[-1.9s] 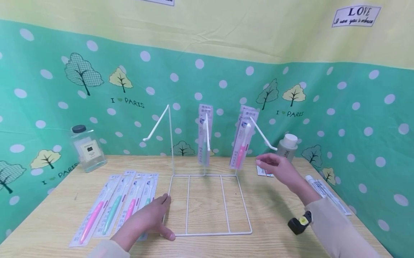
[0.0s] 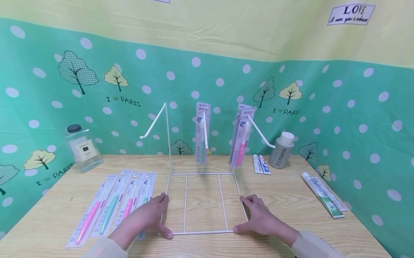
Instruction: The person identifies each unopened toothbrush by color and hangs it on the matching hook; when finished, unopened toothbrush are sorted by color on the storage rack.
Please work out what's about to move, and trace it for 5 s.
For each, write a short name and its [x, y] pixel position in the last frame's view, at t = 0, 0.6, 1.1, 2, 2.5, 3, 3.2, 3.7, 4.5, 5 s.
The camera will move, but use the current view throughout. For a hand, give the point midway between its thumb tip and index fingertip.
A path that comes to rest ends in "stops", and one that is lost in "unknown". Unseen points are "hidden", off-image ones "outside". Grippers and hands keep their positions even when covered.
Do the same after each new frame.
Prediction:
packaged pink toothbrush: [93, 210] [93, 210] [93, 210] [93, 210] [91, 209] [92, 203] [99, 194] [133, 180] [195, 184] [235, 194]
left hand: [166, 217] [164, 215] [130, 191] [91, 204] [91, 206] [91, 196] [97, 188] [131, 178] [194, 186] [236, 200]

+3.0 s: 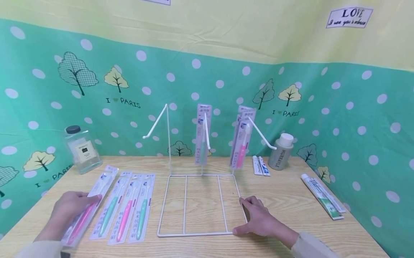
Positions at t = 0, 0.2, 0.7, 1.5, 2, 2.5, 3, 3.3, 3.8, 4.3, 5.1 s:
packaged pink toothbrush: [91, 205] [99, 195] [133, 181] [195, 185] [235, 195] [262, 185] [259, 179] [256, 169] [248, 154] [245, 148] [243, 145]
left hand: [90, 197] [97, 189] [131, 179] [194, 187] [236, 201] [262, 195] [260, 185] [257, 174] [250, 157] [245, 152] [233, 156]

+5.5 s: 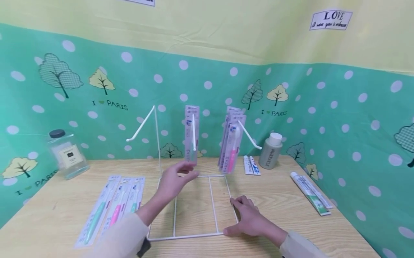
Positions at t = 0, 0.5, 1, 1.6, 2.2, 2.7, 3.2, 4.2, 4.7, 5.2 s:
packaged green toothbrush: [99, 211] [99, 211] [99, 211] [99, 211] [95, 210] [100, 199] [104, 189] [177, 191] [196, 192] [193, 183]
left hand: [194, 169] [135, 181] [95, 193] [96, 205] [95, 206] unknown

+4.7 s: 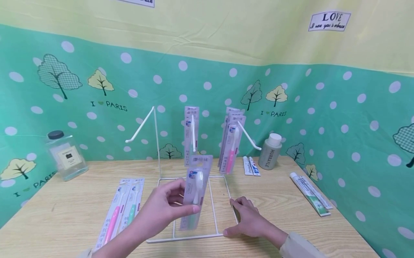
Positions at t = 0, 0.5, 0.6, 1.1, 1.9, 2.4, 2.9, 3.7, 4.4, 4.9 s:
packaged green toothbrush: [195, 193] [192, 184] [193, 183] [191, 159] [190, 148] [189, 143] stops
packaged pink toothbrush: [115, 215] [115, 215] [115, 215] [115, 215] [115, 215] [115, 215] [115, 215] [115, 215] [106, 218] [100, 213]
left hand: [194, 203] [193, 191] [193, 188] [190, 164] [189, 151] [185, 151] [170, 157] [111, 194] [109, 209] [106, 205]

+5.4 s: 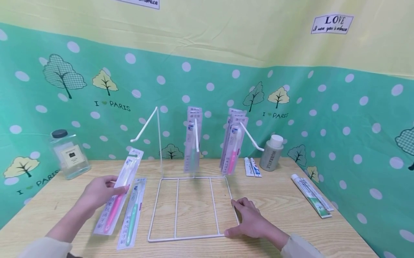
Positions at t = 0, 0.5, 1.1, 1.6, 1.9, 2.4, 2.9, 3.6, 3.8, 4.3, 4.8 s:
packaged pink toothbrush: [120, 191] [155, 186] [207, 186] [247, 190] [250, 182] [243, 171] [237, 157] [235, 150] stops
left hand: [119, 186] [154, 184] [206, 191] [244, 200] [250, 191] [243, 175] [237, 160] [233, 155] [229, 158] [199, 166] [146, 184]

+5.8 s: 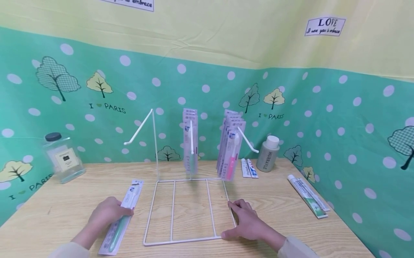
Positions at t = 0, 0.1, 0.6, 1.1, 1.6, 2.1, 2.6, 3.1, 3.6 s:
packaged green toothbrush: [122, 216] [122, 217] [126, 202] [154, 195] [180, 203] [188, 186] [187, 174] [189, 157] [191, 152]
left hand: [122, 216] [122, 214] [126, 199] [154, 198] [181, 209] [189, 197] [189, 181] [188, 163] [189, 157]

